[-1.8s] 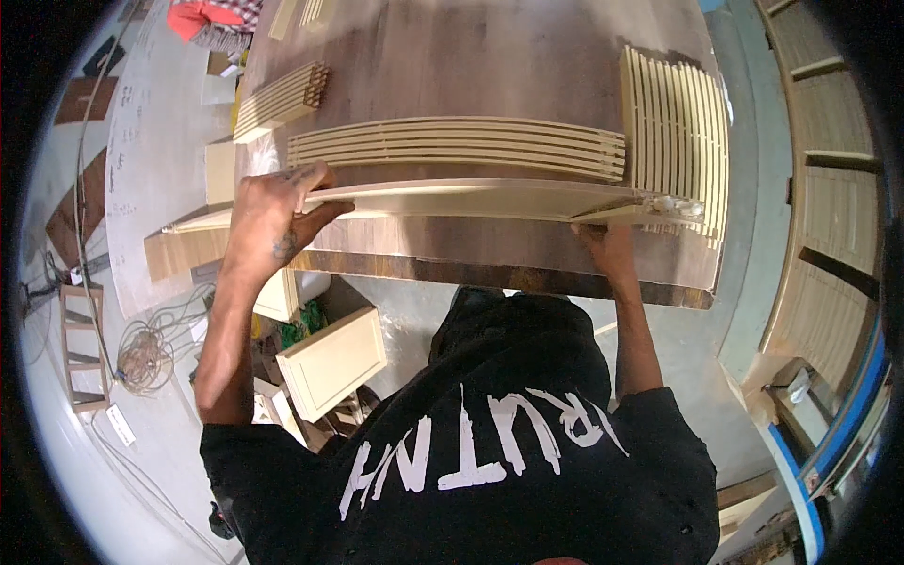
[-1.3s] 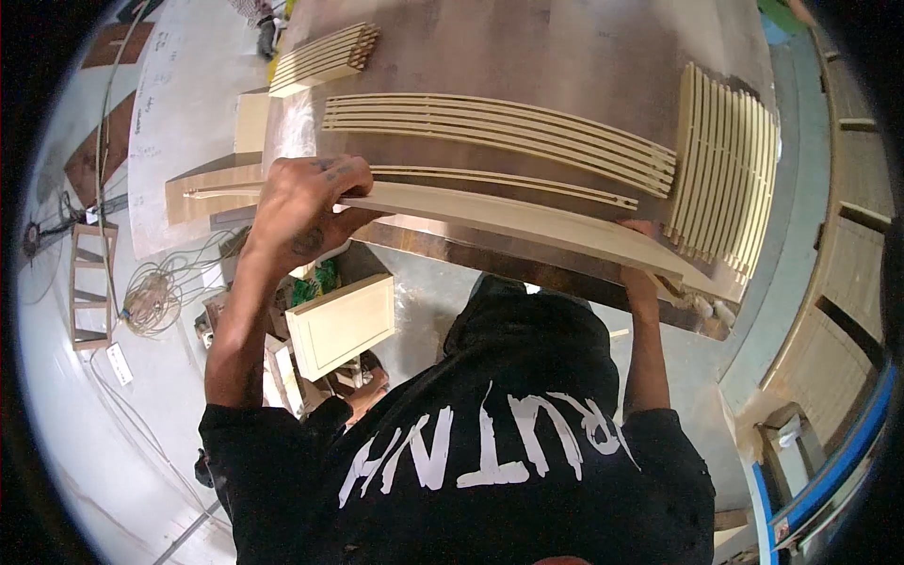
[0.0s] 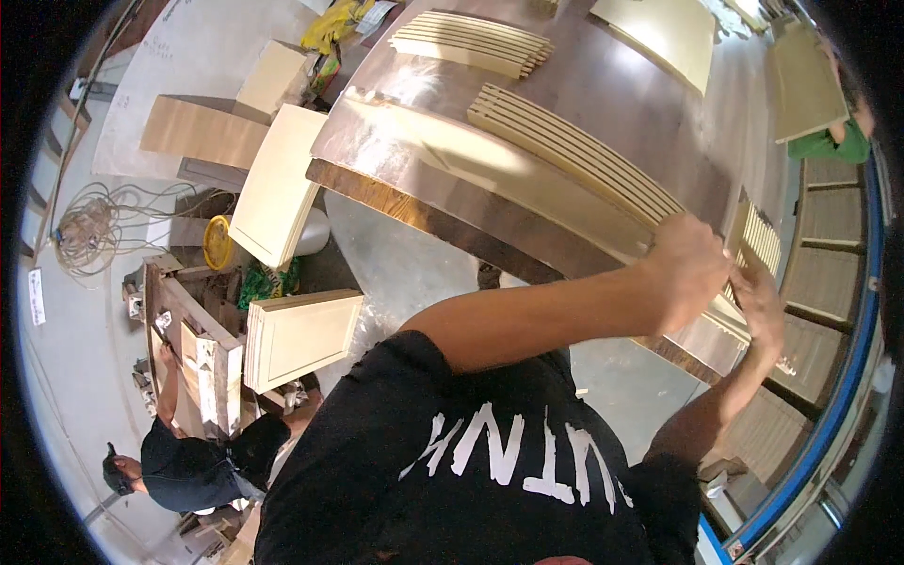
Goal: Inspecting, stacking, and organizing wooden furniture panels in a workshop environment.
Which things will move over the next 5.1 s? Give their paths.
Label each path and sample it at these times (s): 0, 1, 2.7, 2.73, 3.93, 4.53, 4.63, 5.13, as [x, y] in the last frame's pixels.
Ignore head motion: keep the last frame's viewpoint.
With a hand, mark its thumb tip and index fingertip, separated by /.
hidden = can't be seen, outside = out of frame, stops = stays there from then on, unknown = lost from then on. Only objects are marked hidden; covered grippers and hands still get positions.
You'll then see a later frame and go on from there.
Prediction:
cream framed cabinet door panel: [551, 198] [524, 173] [539, 225] [534, 227] [530, 272] [532, 187] [534, 184] [525, 192]
left hand: [687, 282]/[680, 283] [340, 81]/[383, 105] [481, 223]/[447, 198] [484, 235]/[460, 214] [521, 273]/[509, 249] [478, 206]/[435, 187] [464, 201]/[417, 170] [459, 189]/[432, 164]
right hand: [823, 279]/[831, 260] [591, 190]/[597, 162] [673, 286]/[671, 247] [684, 297]/[676, 254] [683, 260]/[688, 239] [695, 259]/[698, 240] [695, 255]/[700, 239] [700, 267]/[701, 247]

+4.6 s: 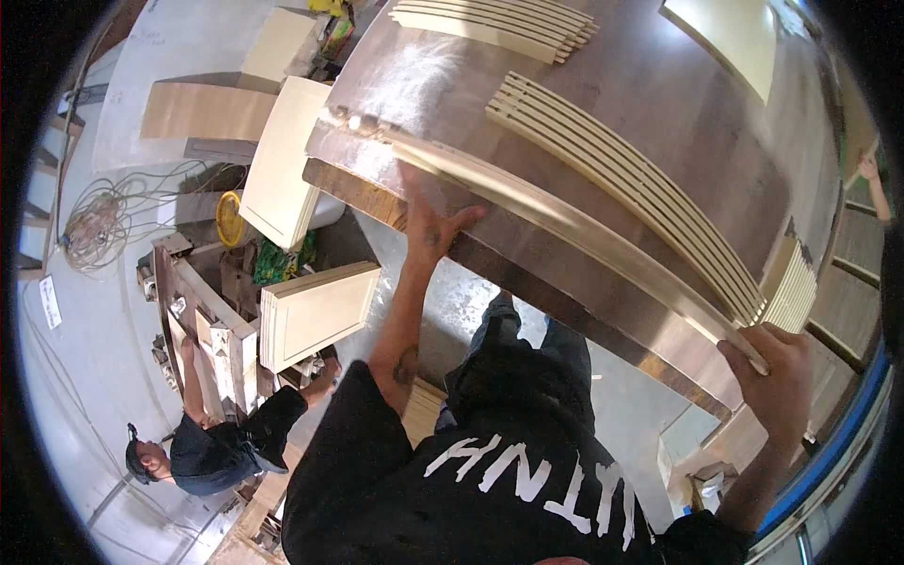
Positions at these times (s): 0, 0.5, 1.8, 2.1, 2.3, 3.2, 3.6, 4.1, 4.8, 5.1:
cream framed cabinet door panel: [565, 223] [552, 228] [608, 234] [608, 246] [658, 288] [699, 318] [737, 358] [750, 368] [742, 371] [731, 364]
left hand: [481, 211]/[427, 171] [477, 196]/[445, 166] [527, 290]/[510, 264] [743, 291]/[653, 216] [717, 250]/[737, 251] [687, 214]/[650, 165] [770, 390]/[772, 343] [762, 383]/[768, 350] [758, 387]/[761, 362] [764, 388]/[767, 368]
right hand: [731, 353]/[741, 339] [731, 364]/[739, 345] [727, 337]/[741, 325] [725, 333]/[739, 306] [737, 359]/[753, 322] [790, 450]/[798, 442] [775, 391]/[797, 379] [768, 397]/[787, 390] [766, 390]/[785, 393] [768, 388]/[786, 391]

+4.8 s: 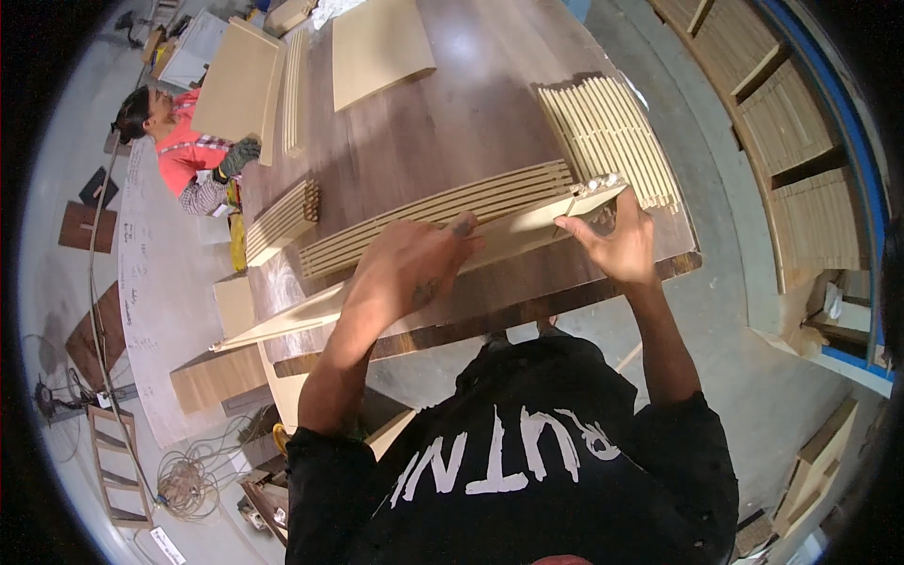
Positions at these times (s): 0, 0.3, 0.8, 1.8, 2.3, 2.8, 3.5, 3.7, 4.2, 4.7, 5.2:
cream framed cabinet door panel: [445, 261] [422, 272] [422, 280] [390, 286] [340, 309] [349, 321] [420, 312] [419, 328] [393, 313] [397, 306] [383, 291]
long grooved wooden frame strip: hidden hidden hidden hidden hidden [432, 258] [432, 258] [432, 258] [421, 258] [251, 237] [168, 251]
left hand: [474, 248]/[460, 234] [476, 243]/[459, 232] [489, 256]/[474, 237] [234, 361]/[213, 382] [233, 330]/[234, 330] [231, 351]/[236, 345] [216, 366]/[217, 355] [219, 374]/[220, 362] [227, 362]/[229, 351] [226, 363]/[226, 354] [220, 344]/[221, 339]
right hand: [563, 219]/[606, 188] [565, 216]/[604, 186] [563, 224]/[607, 190] [612, 166]/[604, 156] [629, 176]/[629, 159] [618, 227]/[608, 222] [492, 171]/[494, 166] [468, 209]/[470, 202] [463, 236]/[460, 230] [347, 180]/[313, 163] [238, 210]/[216, 176]

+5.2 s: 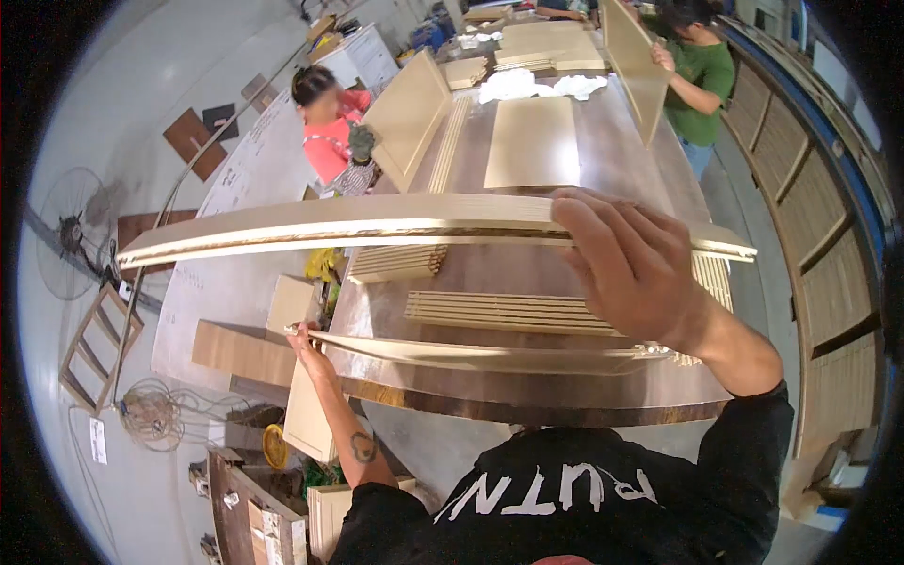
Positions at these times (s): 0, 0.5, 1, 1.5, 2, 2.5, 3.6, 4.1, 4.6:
cream framed cabinet door panel: [473, 357] [477, 355] [475, 347] [481, 349] [468, 344] [442, 356] [430, 354] [401, 366] [386, 350]
long grooved wooden frame strip: [445, 219] [587, 195] [630, 195] [628, 209] [388, 309] [379, 305] [388, 301] [371, 306] [383, 317]
left hand: [300, 327]/[301, 324] [290, 327]/[292, 320] [290, 320]/[294, 313] [293, 323]/[296, 314] [299, 331]/[308, 319] [280, 329]/[302, 301] [279, 316]/[307, 300] [285, 304]/[296, 293] [283, 314]/[293, 302]
right hand: [567, 236]/[573, 208] [579, 222]/[593, 185] [586, 222]/[598, 192] [596, 224]/[600, 192] [582, 348]/[572, 296] [501, 294]/[535, 319] [503, 302]/[543, 328] [569, 331]/[544, 294] [564, 336]/[517, 279]

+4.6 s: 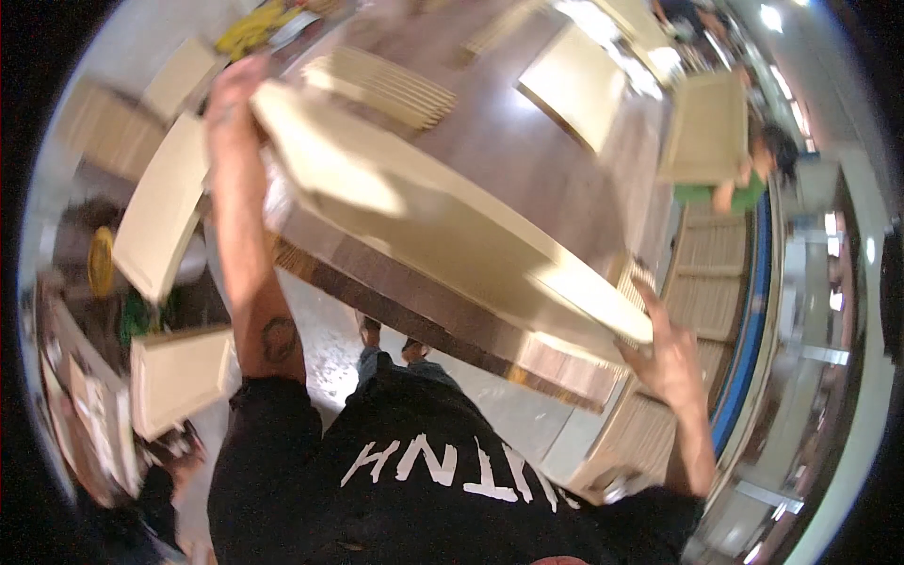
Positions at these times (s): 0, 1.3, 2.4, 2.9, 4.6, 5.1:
cream framed cabinet door panel: [445, 254] [599, 369] [607, 365] [610, 378] [558, 322] [544, 302]
long grooved wooden frame strip: [459, 195] [636, 329] [651, 325] [650, 339] [585, 279] [583, 258]
left hand: [235, 75]/[257, 61] [642, 353]/[656, 322] [649, 359]/[646, 332] [651, 372]/[650, 339] [632, 347]/[667, 329] [557, 275]/[601, 264]
right hand: [624, 342]/[642, 278] [623, 370]/[657, 364] [626, 356]/[645, 343] [622, 357]/[643, 349] [731, 324]/[746, 320] [678, 301]/[682, 289]

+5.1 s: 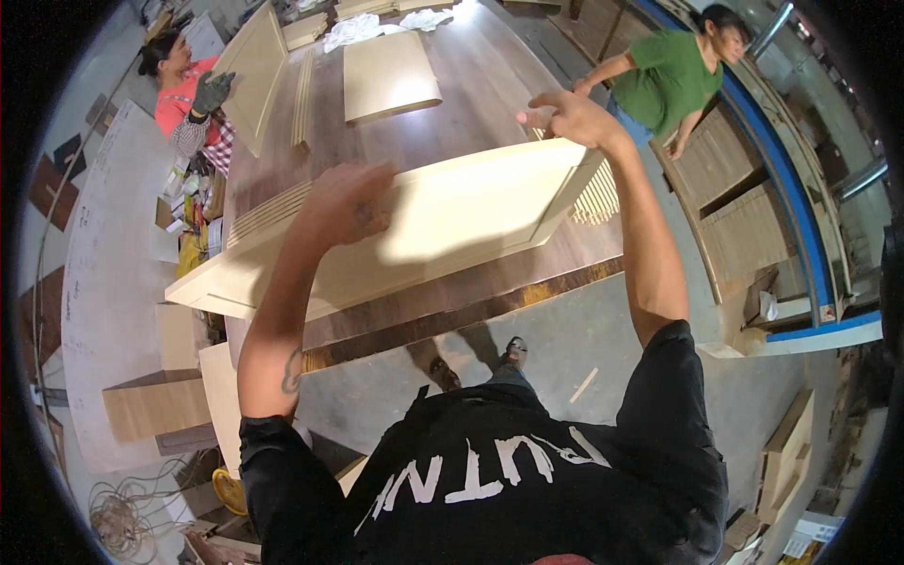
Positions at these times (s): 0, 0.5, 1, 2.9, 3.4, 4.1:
cream framed cabinet door panel: [417, 233] [397, 246] [398, 245] [354, 259] [364, 266] [372, 254]
long grooved wooden frame strip: [403, 184] [382, 195] [379, 200] [333, 209] [335, 120] [358, 112]
left hand: [382, 213]/[390, 177] [386, 220]/[397, 173] [351, 231]/[349, 190] [176, 346]/[185, 330] [167, 309]/[188, 308] [197, 331]/[185, 309]
right hand: [519, 117]/[540, 105] [460, 205]/[452, 158] [615, 10]/[618, 3] [557, 180]/[543, 167] [579, 183]/[585, 201] [581, 212]/[608, 188]

